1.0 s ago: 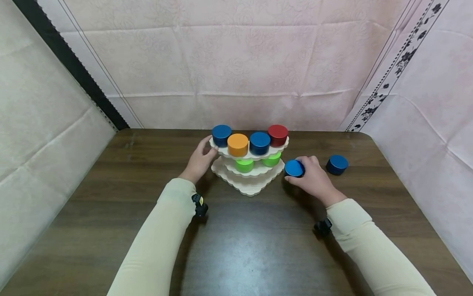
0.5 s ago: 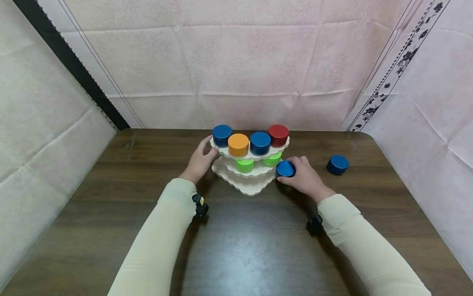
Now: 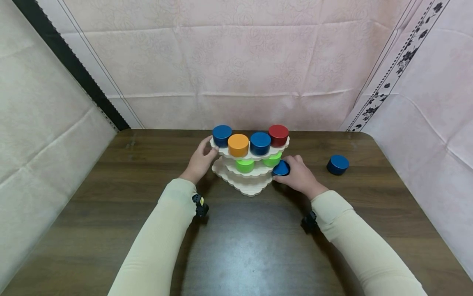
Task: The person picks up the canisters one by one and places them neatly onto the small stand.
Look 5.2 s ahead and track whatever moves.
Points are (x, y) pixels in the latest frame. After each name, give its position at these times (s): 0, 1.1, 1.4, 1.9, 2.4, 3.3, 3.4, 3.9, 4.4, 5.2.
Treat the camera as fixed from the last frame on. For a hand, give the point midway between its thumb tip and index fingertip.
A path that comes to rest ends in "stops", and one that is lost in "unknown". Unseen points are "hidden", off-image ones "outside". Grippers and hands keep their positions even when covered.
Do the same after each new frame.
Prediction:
right hand: (276, 169) (274, 168) (276, 167) (292, 159) (309, 153) (332, 155) (334, 156) (337, 160) (337, 162) (327, 162)

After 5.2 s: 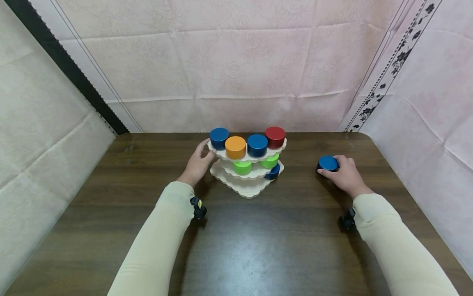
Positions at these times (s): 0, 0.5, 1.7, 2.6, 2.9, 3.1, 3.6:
blue round canister: (327, 165) (320, 168) (281, 182) (265, 186) (262, 187) (259, 187) (255, 186)
right hand: (325, 163) (316, 166) (279, 181) (263, 185) stops

